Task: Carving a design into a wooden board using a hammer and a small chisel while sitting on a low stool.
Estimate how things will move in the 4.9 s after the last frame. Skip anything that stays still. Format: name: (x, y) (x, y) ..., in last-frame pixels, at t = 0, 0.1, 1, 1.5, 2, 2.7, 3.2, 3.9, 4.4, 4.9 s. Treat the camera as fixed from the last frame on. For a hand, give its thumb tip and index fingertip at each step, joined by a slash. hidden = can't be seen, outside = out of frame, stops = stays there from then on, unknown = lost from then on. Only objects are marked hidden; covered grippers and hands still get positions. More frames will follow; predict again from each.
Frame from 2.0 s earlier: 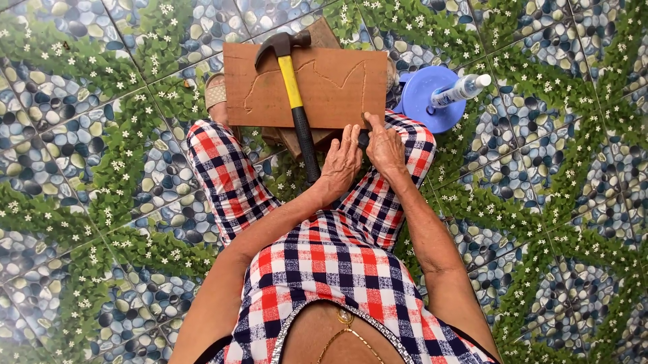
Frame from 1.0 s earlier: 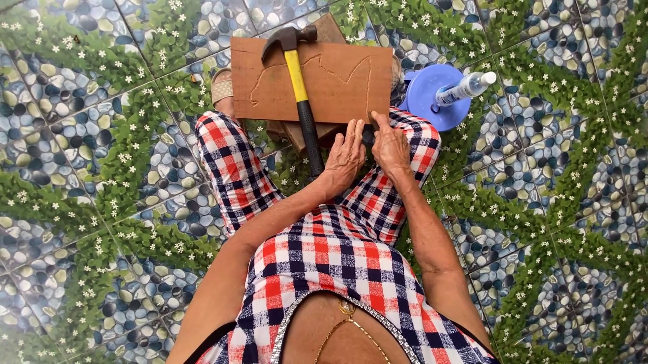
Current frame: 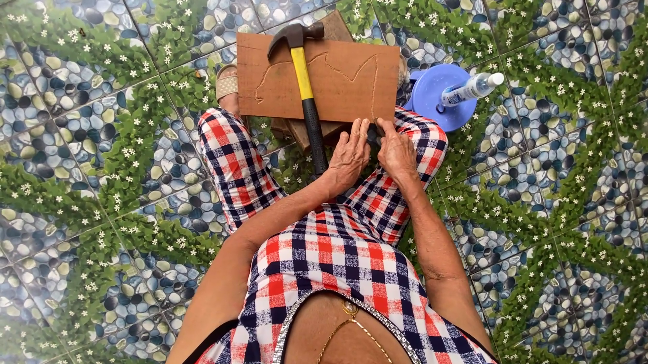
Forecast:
small chisel with wooden handle: (385, 138) (384, 138) (389, 125) (387, 127) (385, 134) (386, 137) (393, 132) (390, 123) (387, 126) (386, 135)
right hand: (381, 140)/(376, 121) (382, 139)/(376, 121) (385, 124)/(379, 112) (384, 126)/(377, 113) (385, 138)/(379, 123) (383, 136)/(378, 124) (389, 129)/(386, 113) (388, 121)/(382, 108) (382, 125)/(377, 112) (385, 136)/(379, 124)

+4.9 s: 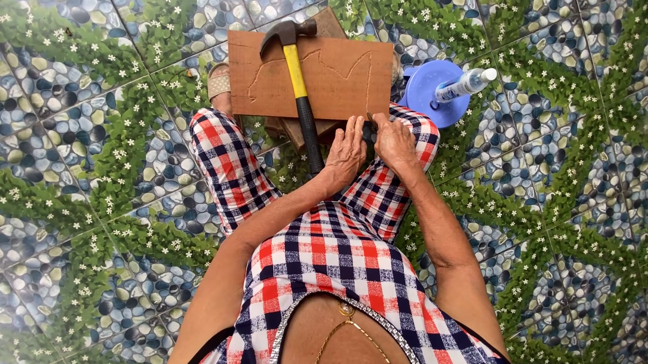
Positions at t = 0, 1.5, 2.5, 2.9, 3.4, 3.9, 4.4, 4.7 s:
small chisel with wooden handle: (381, 132) (406, 147) (385, 92) (380, 96) (383, 112) (381, 100) (377, 116) (379, 123)
left hand: (360, 146)/(362, 137) (371, 147)/(374, 112) (355, 138)/(365, 116) stops
right hand: (379, 133)/(374, 122) (400, 132)/(400, 112) (382, 89)/(374, 75) (380, 98)/(373, 80) (378, 99)/(374, 100) (377, 100)/(369, 85) (379, 118)/(370, 101) (379, 127)/(370, 110)

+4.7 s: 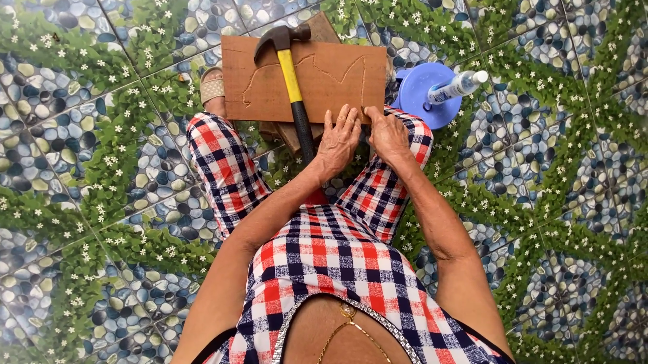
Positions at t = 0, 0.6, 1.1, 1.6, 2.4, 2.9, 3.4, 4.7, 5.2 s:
small chisel with wooden handle: (375, 125) (381, 97) (377, 103) (376, 126) (384, 146) (405, 147) (410, 147) (404, 145) (403, 143)
left hand: (351, 140)/(359, 121) (350, 141)/(358, 122) (350, 141)/(359, 121) (351, 140)/(359, 121) (353, 141)/(358, 120) (380, 140)/(378, 100) (388, 142)/(392, 96) (347, 111)/(354, 94) (343, 125)/(347, 103)
right hand: (375, 130)/(365, 113) (376, 96)/(369, 80) (376, 106)/(368, 90) (377, 128)/(365, 115) (385, 149)/(376, 136) (397, 133)/(397, 113) (404, 130)/(405, 110) (401, 124)/(401, 106) (400, 123)/(399, 110)

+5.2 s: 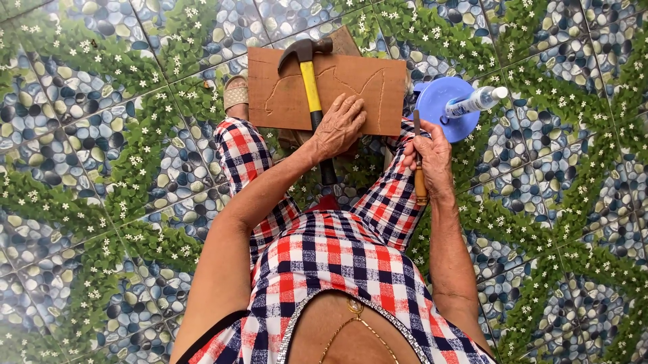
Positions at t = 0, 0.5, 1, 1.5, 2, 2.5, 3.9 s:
small chisel with wooden handle: (418, 156) (409, 141) (407, 145) (410, 141) (405, 100) (400, 95) (397, 102)
right hand: (416, 135)/(415, 123) (401, 123)/(399, 123) (397, 128)/(393, 129) (403, 125)/(401, 124) (406, 89)/(396, 71) (397, 87)/(388, 71) (393, 109)/(390, 91)

